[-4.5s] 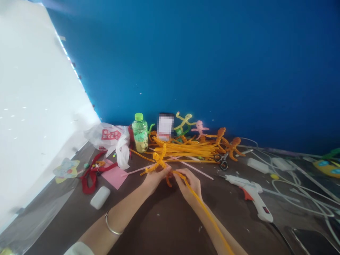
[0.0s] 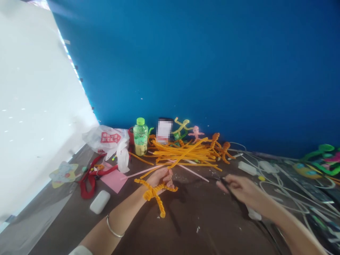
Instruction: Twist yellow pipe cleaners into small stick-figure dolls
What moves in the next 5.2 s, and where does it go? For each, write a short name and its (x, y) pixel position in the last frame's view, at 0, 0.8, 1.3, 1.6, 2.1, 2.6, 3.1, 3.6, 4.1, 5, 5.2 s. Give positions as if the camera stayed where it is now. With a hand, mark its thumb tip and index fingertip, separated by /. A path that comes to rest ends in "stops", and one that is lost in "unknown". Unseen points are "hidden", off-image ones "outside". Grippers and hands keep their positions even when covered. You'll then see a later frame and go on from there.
yellow pipe-cleaner doll: (154, 191) (152, 194) (151, 195) (150, 194) (149, 193) (151, 192) (150, 191) (147, 186) (150, 188) (166, 190) (165, 187)
long yellow pipe cleaner: (187, 152) (195, 157) (167, 156) (169, 158) (168, 158) (167, 154) (167, 155) (173, 156) (188, 178) (203, 179) (203, 180)
black scissors: (224, 183) (180, 187) (178, 187) (179, 188) (178, 188) (191, 183) (202, 189) (204, 191) (207, 193) stops
left hand: (168, 168)/(170, 174) (171, 173)/(170, 182) (171, 174)/(169, 183) (171, 174)/(168, 184) (171, 174)/(167, 183) (165, 167)/(172, 168) (162, 163)/(164, 167) (156, 158)/(159, 159) (156, 158)/(159, 159) (175, 182)/(175, 173) (173, 176)/(173, 174)
right hand: (218, 185)/(235, 192) (176, 190)/(170, 188) (172, 193)/(174, 194) (177, 193)/(173, 194) (175, 192)/(174, 195) (192, 188)/(200, 193) (184, 176)/(172, 169) (183, 168)/(173, 163) (167, 179)/(163, 176) (184, 176)/(177, 171) (180, 177)/(176, 168)

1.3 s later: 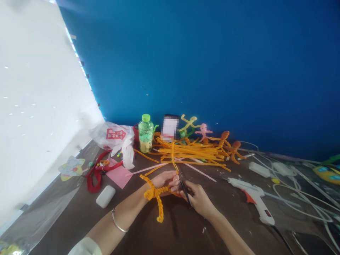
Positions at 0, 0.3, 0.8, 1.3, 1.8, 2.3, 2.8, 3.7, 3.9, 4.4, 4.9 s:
yellow pipe-cleaner doll: (156, 193) (155, 192) (153, 191) (156, 189) (154, 189) (152, 184) (155, 186) (171, 188) (170, 186) (170, 185) (171, 188)
long yellow pipe cleaner: (173, 154) (175, 156) (174, 156) (173, 152) (173, 152) (179, 154) (194, 177) (211, 179) (211, 180) stops
black scissors: (184, 186) (185, 187) (185, 187) (198, 182) (210, 189) (213, 191) (217, 194) stops
left hand: (176, 172)/(174, 182) (177, 173)/(173, 183) (177, 173)/(172, 181) (171, 165)/(177, 167) (167, 161)/(170, 165) (162, 155)/(165, 157) (161, 155)/(164, 157) (181, 180)/(180, 172) (179, 175)/(178, 172) (177, 173)/(181, 170) (179, 176)/(180, 175)
right hand: (178, 192)/(179, 193) (183, 192)/(179, 193) (181, 191)/(180, 193) (198, 188)/(207, 193) (190, 175)/(178, 168) (189, 167)/(179, 161) (172, 178)/(168, 174) (190, 175)/(182, 170) (186, 176)/(182, 167) (185, 175)/(181, 167) (184, 176)/(179, 171)

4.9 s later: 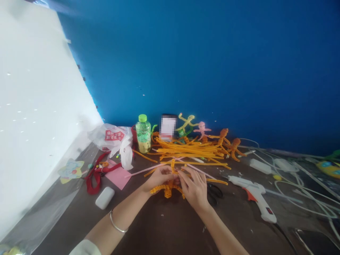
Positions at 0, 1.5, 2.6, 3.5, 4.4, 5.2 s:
long yellow pipe cleaner: (210, 181) (215, 186) (206, 183) (188, 174) (188, 176) hidden
left hand: (177, 175)/(178, 174) (175, 170)/(176, 170) (173, 167)/(169, 164) (175, 174)/(170, 165) (176, 170)/(179, 174) (178, 174)/(178, 172)
right hand: (182, 175)/(177, 170) (180, 176)/(177, 173) (180, 173)/(179, 171) (182, 173)/(182, 168) (179, 175)/(180, 175) (180, 172)/(181, 178)

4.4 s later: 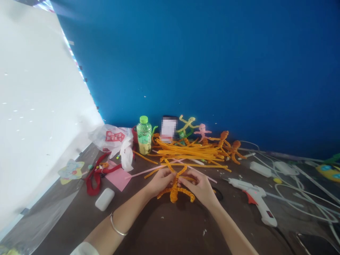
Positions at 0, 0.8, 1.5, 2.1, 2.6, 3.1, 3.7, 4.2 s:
yellow pipe-cleaner doll: (174, 189) (175, 186) (175, 187) (174, 189) (174, 194) (175, 199) (173, 189) (173, 189)
left hand: (177, 173)/(180, 176) (179, 177)/(179, 174) (180, 176)/(181, 176) (179, 177)/(179, 181) (182, 184)/(181, 188) (185, 191)/(182, 191) (177, 175)/(175, 179) (175, 177)/(176, 178)
right hand: (179, 177)/(181, 177) (181, 174)/(182, 180) (181, 174)/(179, 178) (181, 177)/(181, 181) (187, 180)/(187, 183) (189, 180)/(185, 182) (183, 177)/(181, 181) (185, 174)/(182, 178)

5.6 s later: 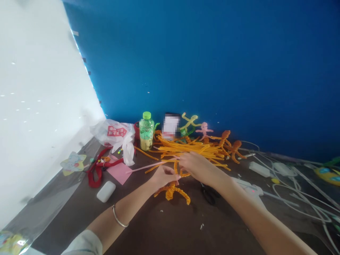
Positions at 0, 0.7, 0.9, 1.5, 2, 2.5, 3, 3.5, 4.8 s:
yellow pipe-cleaner doll: (171, 189) (173, 183) (172, 188) (173, 192) (172, 183) (168, 196) (173, 191) (168, 191) (174, 194)
left hand: (182, 175)/(176, 181) (175, 167)/(175, 173) (177, 172)/(176, 177) (183, 178)/(177, 182) (177, 167)/(176, 172) (180, 183)/(180, 187) (180, 177)/(179, 180) (177, 175)/(179, 177) (182, 177)/(182, 176)
right hand: (183, 166)/(184, 172) (184, 171)/(180, 174) (187, 173)/(183, 176) (185, 169)/(186, 172) (187, 174)/(180, 173) (188, 179)/(185, 183) (185, 170)/(188, 175) (191, 175)/(187, 178) (187, 176)/(184, 178)

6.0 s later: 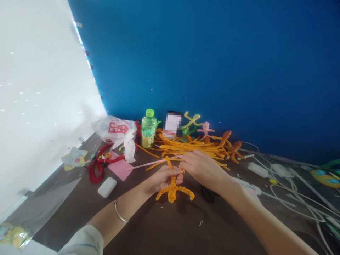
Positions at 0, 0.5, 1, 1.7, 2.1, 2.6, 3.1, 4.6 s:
yellow pipe-cleaner doll: (173, 188) (171, 189) (168, 192) (169, 188) (167, 194) (169, 188) (165, 195) (168, 191)
left hand: (180, 171)/(181, 173) (177, 170)/(176, 172) (181, 175)/(182, 178) (177, 167)/(176, 171) (184, 178)/(182, 182) (177, 167)/(175, 171) (184, 182)/(183, 185) (178, 168)/(177, 171)
right hand: (183, 164)/(186, 170) (194, 172)/(187, 174) (185, 164)/(186, 169) (193, 171)/(186, 173) (187, 167)/(187, 172) (194, 175)/(185, 175) (186, 169)/(188, 175) (186, 170)/(183, 173)

